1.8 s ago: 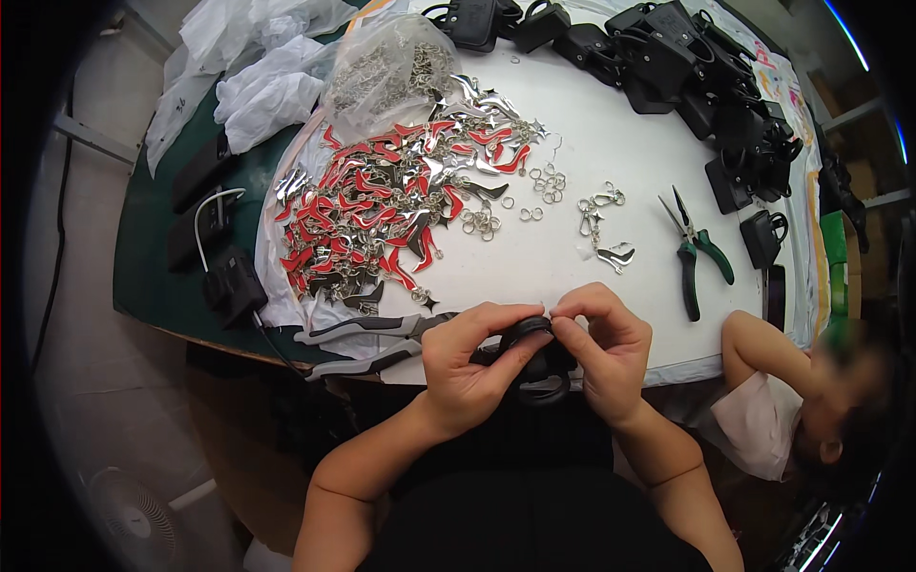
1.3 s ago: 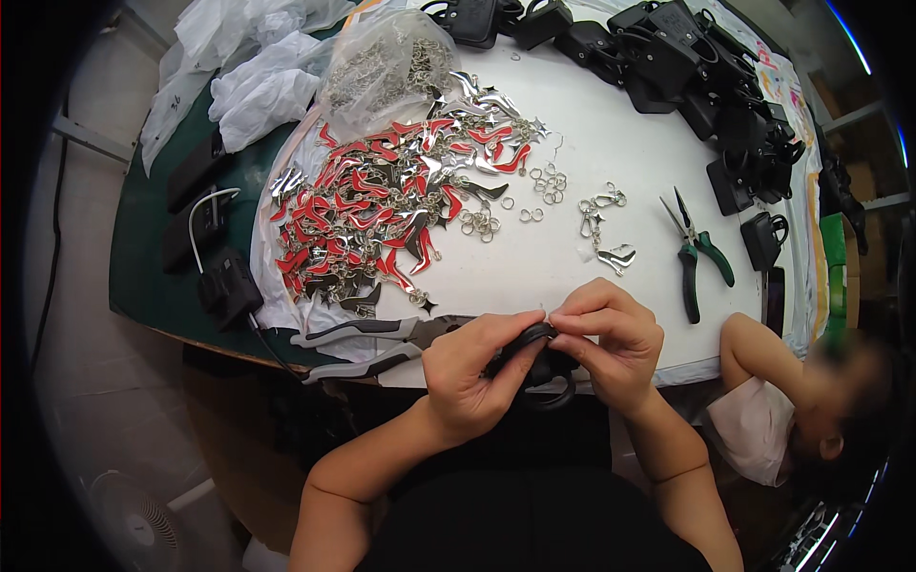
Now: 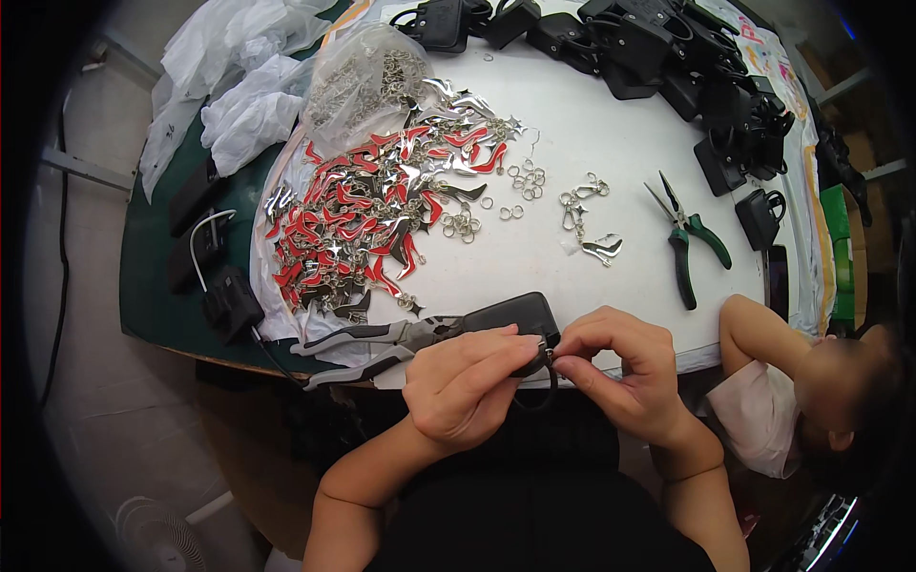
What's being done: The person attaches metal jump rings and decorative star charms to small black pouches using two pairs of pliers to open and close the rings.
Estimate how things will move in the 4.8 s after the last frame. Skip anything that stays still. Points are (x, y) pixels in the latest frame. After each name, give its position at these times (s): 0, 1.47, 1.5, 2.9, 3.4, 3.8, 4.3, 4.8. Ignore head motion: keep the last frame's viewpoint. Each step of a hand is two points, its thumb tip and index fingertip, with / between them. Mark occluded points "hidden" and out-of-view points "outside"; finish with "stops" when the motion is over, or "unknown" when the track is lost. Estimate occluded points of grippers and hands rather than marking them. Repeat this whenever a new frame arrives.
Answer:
small black pouch with handles: (512, 332) (532, 354) (532, 354) (495, 340) (485, 352) (479, 349) (473, 341) (473, 326)
gray-handled pliers: (402, 340) (405, 365) (413, 376) (415, 374) (403, 385) (396, 386) (397, 385) (394, 373)
green-handled needle-nose pliers: (681, 225) (681, 225) (681, 225) (689, 241) (608, 384) (604, 389) (603, 387) (596, 391)
metal jump ring: (550, 355) (559, 399) (558, 399) (511, 379) (501, 392) (496, 393) (496, 385) (509, 377)
left hand: (522, 353)/(531, 341) (392, 392)/(363, 379) (398, 398)/(367, 383) (402, 394)/(357, 355) (391, 402)/(367, 348) (383, 407)/(363, 352) (381, 407)/(360, 356) (354, 398)/(347, 322)
right hand: (555, 368)/(560, 350) (564, 397)/(572, 385) (563, 397)/(571, 385) (679, 263)/(697, 235) (607, 432)/(624, 345) (599, 441)/(619, 352) (599, 429)/(624, 342) (595, 448)/(613, 367)

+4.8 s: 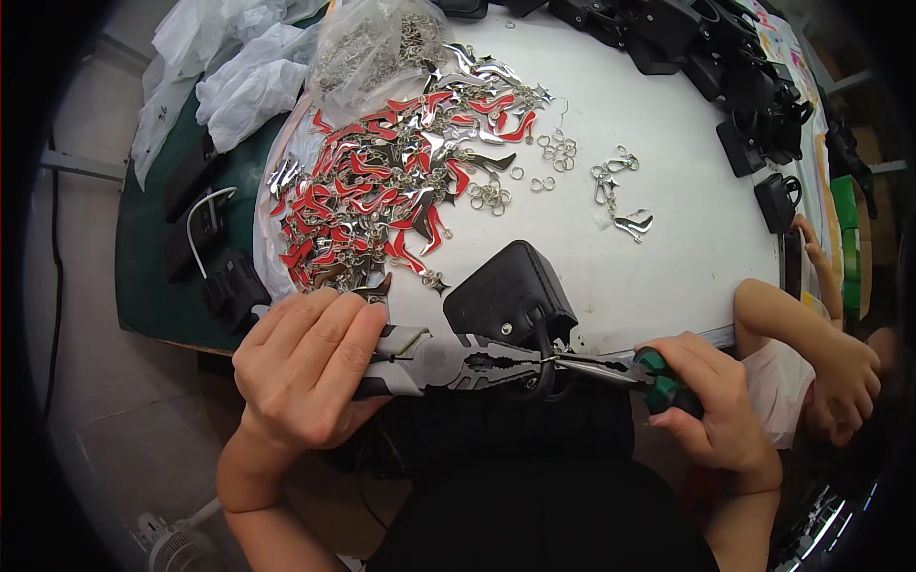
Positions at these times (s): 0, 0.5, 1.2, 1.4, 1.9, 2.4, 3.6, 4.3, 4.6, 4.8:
small black pouch with handles: (511, 306) (534, 311) (543, 300) (537, 313) (492, 330) (547, 335) hidden hidden hidden hidden
gray-handled pliers: (426, 360) (440, 356) (412, 344) stops
green-handled needle-nose pliers: (641, 373) (658, 364) (668, 344) (678, 303) (691, 204) (730, 214) stops
silver shoe charm with star: (563, 347) (577, 345) (595, 317) (566, 317) (519, 300) hidden hidden hidden hidden hidden
silver shoe charm with star: (631, 225) (631, 225) (631, 225) (631, 225) (631, 225) (631, 225) (631, 225) (614, 222) (610, 226) (607, 223)
metal jump ring: (550, 360) (560, 355) (569, 336) (541, 298) (502, 281) hidden hidden hidden hidden hidden
metal jump ring: hidden hidden hidden hidden hidden (547, 184) (673, 128) (637, 149) stops
left hand: (379, 388)/(372, 307) (413, 375)/(396, 305) (528, 372)/(503, 334) (527, 360)/(513, 331) (462, 303)/(462, 288) (566, 318)/(556, 282) (596, 209)/(584, 178) (573, 211)/(575, 188) (581, 246)/(586, 225) (583, 250)/(585, 232)
right hand: (632, 430)/(649, 347) (644, 413)/(679, 328) (649, 393)/(683, 310) (666, 350)/(686, 283) (681, 220)/(712, 196) (560, 190)/(557, 171) (682, 134)/(673, 119) (645, 154)/(635, 146) stops

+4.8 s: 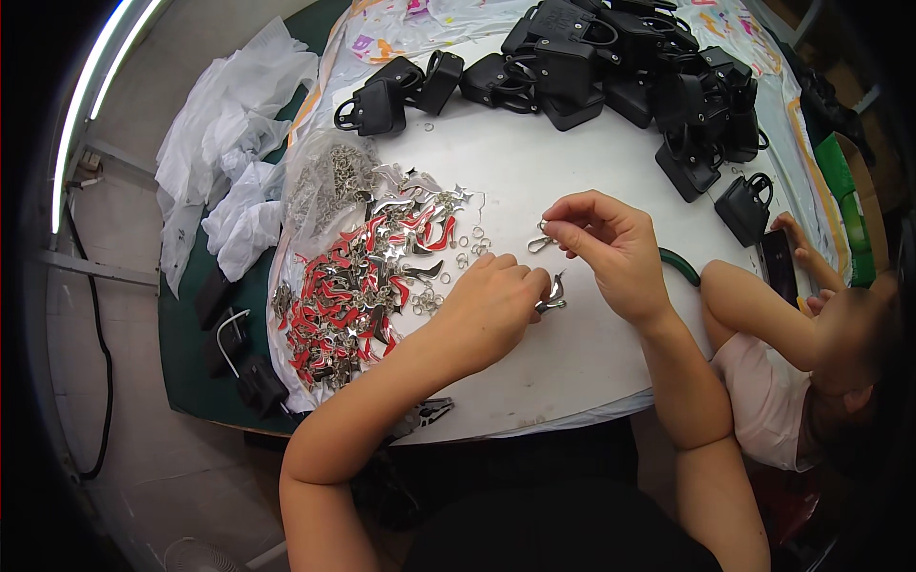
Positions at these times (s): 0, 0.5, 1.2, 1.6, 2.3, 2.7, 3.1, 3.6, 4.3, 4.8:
small black pouch with handles: (376, 109) (376, 109) (376, 109) (376, 109) (376, 109) (376, 109) (376, 109) (374, 99) (462, 322) (445, 333)
silver shoe charm with star: (552, 293) (566, 309) (468, 246) (467, 247) (473, 283) (509, 289) hidden hidden hidden hidden
metal jump ring: (542, 226) (541, 226) (505, 284) (503, 278) (521, 266) (525, 259) hidden hidden (503, 337) (494, 348)
left hand: (532, 324)/(530, 307) (552, 324)/(550, 309) (474, 252)/(482, 246) (474, 254)/(483, 254) (490, 294)/(470, 266) (501, 312)/(483, 291) (419, 283)/(410, 276) (416, 115)/(362, 90) (467, 335)/(466, 301) (465, 355)/(466, 334)
right hand: (550, 227)/(544, 221) (549, 229)/(543, 219) (514, 284)/(509, 276) (511, 282)/(508, 272) (530, 267)/(525, 260) (531, 261)/(527, 257) (584, 212)/(578, 210) (563, 224)/(560, 219) (508, 343)/(511, 331) (498, 355)/(504, 342)

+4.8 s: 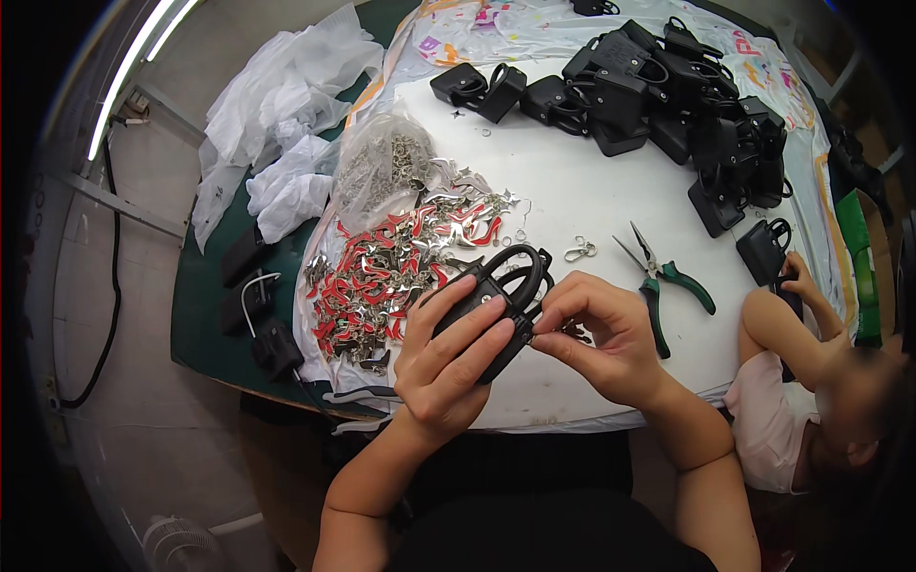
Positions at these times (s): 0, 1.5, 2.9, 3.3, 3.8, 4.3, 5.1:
small black pouch with handles: (487, 315) (473, 330) (480, 417) (471, 421) (477, 410) (484, 406) (457, 397)
gray-handled pliers: (384, 406) (384, 406) (391, 391) (423, 415) (438, 407) (418, 408) (393, 410)
green-handled needle-nose pliers: (657, 273) (657, 273) (657, 273) (657, 273) (657, 273) (665, 271) (562, 420)
silver shoe charm with star: hidden hidden hidden hidden (524, 376) (501, 389) (484, 390)
metal jump ring: (530, 336) hidden (527, 392) (511, 402) (518, 398) (506, 403) (472, 415)
left hand: (498, 342)/(508, 318) (478, 350)/(472, 315) (397, 416)/(370, 412) (396, 437)/(370, 418) (393, 436)/(372, 415) (374, 431)/(351, 411) (344, 426)/(328, 400)
right hand: (532, 343)/(540, 331) (527, 346)/(531, 329) (534, 390)/(531, 388) (517, 400)/(518, 402) (519, 401)/(523, 402) (662, 311)/(698, 263) (564, 458)/(582, 388)

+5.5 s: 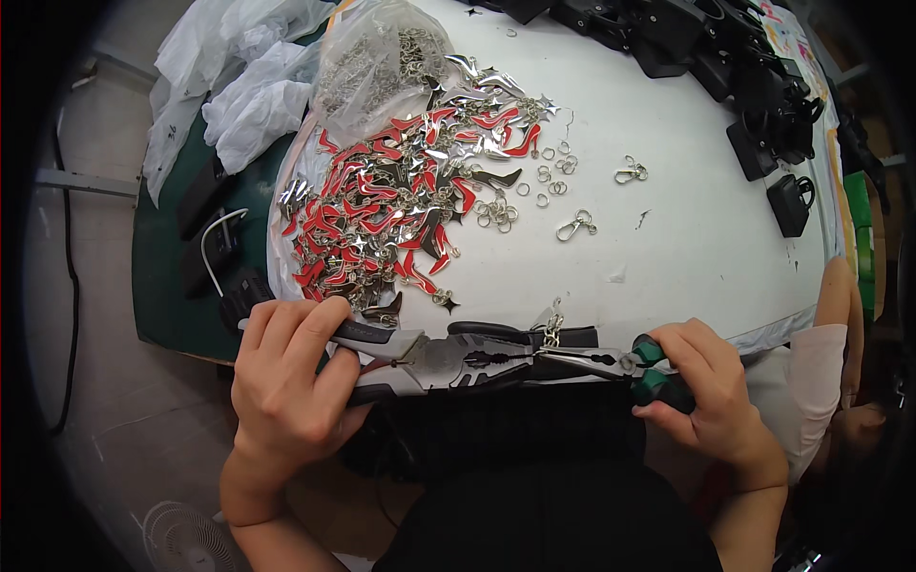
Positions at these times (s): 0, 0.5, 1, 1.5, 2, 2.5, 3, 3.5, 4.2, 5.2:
small black pouch with handles: (541, 350) (570, 342) (521, 364) (569, 306) (569, 306) (569, 306) (569, 306) (569, 306) (569, 306) (568, 330)
gray-handled pliers: (421, 363) (418, 371) (448, 360) stops
green-handled needle-nose pliers: (638, 366) (683, 356) (674, 322) (723, 206) stops
silver shoe charm with star: (552, 326) (607, 325) (578, 336) (609, 299) (609, 299) (609, 299) (609, 299) (609, 299) (609, 299) (521, 358)
dark metal shoe charm with star: (501, 179) (501, 179) (501, 179) (501, 179) (501, 178) (504, 140) (543, 157) (539, 164) (538, 238) hidden
metal jump ring: (535, 353) (589, 356) hidden hidden hidden hidden hidden hidden hidden hidden
metal jump ring: hidden hidden hidden hidden (544, 227) (559, 209) (566, 226) (578, 209) (601, 217) (603, 345)
left hand: (355, 390)/(334, 363) (415, 403)/(376, 381) (544, 402)/(515, 316) (546, 337)/(566, 257) (489, 194)/(495, 169) (510, 159)/(517, 160) (552, 184)/(560, 183) (543, 174)/(558, 187) (571, 267)/(544, 194) (531, 298)/(527, 266)
right hand: (626, 414)/(651, 336) (670, 398)/(701, 316) (673, 359)/(679, 287) (601, 225)/(598, 198) (551, 230)/(554, 220) (568, 212)/(563, 200) (579, 226)/(571, 216) (587, 214)/(583, 206) (605, 230)/(606, 220) (606, 350)/(603, 336)

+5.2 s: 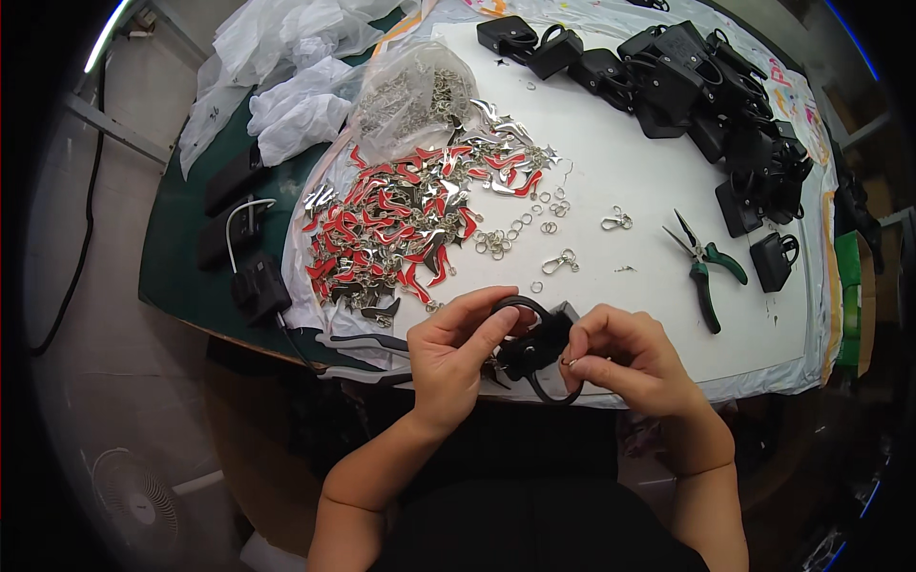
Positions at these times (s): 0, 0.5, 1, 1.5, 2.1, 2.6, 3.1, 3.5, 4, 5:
small black pouch with handles: (538, 346) (549, 362) (549, 363) (554, 368) (549, 336) (552, 339) (555, 349) (557, 351) (556, 353) (518, 355)
gray-handled pliers: (404, 360) (404, 360) (404, 360) (404, 360) (404, 360) (404, 360) (403, 358) (457, 381) (461, 385) (425, 374)
green-handled needle-nose pliers: (701, 257) (701, 257) (701, 257) (701, 257) (701, 257) (701, 257) (701, 257) (701, 257) (701, 257) (632, 400)
silver shoe charm with star: (495, 369) (501, 355) hidden hidden hidden (512, 386) hidden hidden hidden hidden
dark metal shoe charm with star: hidden hidden hidden hidden (572, 340) (579, 341) (553, 360) (556, 363) (551, 372) (563, 361)
metal jump ring: (568, 363) (565, 331) (564, 336) (562, 336) (571, 357) (581, 367) (555, 387) (555, 390) (551, 398) (522, 399)
left hand: (510, 317)/(511, 289) (543, 341)/(550, 313) (548, 343)/(548, 317) (557, 353)/(550, 327) (545, 369)/(556, 357) (520, 407)/(495, 370) (400, 394)/(378, 375) (407, 416)/(404, 382) (393, 420)/(399, 380) (390, 392)/(394, 339)
right hand: (571, 368)/(569, 356) (569, 340)/(570, 330) (563, 353)/(568, 333) (564, 352)/(569, 338) (575, 371)/(587, 358) (583, 370)/(595, 361) (557, 390)/(572, 379) (558, 394)/(573, 382) (551, 404)/(570, 388) (637, 430)/(655, 351)

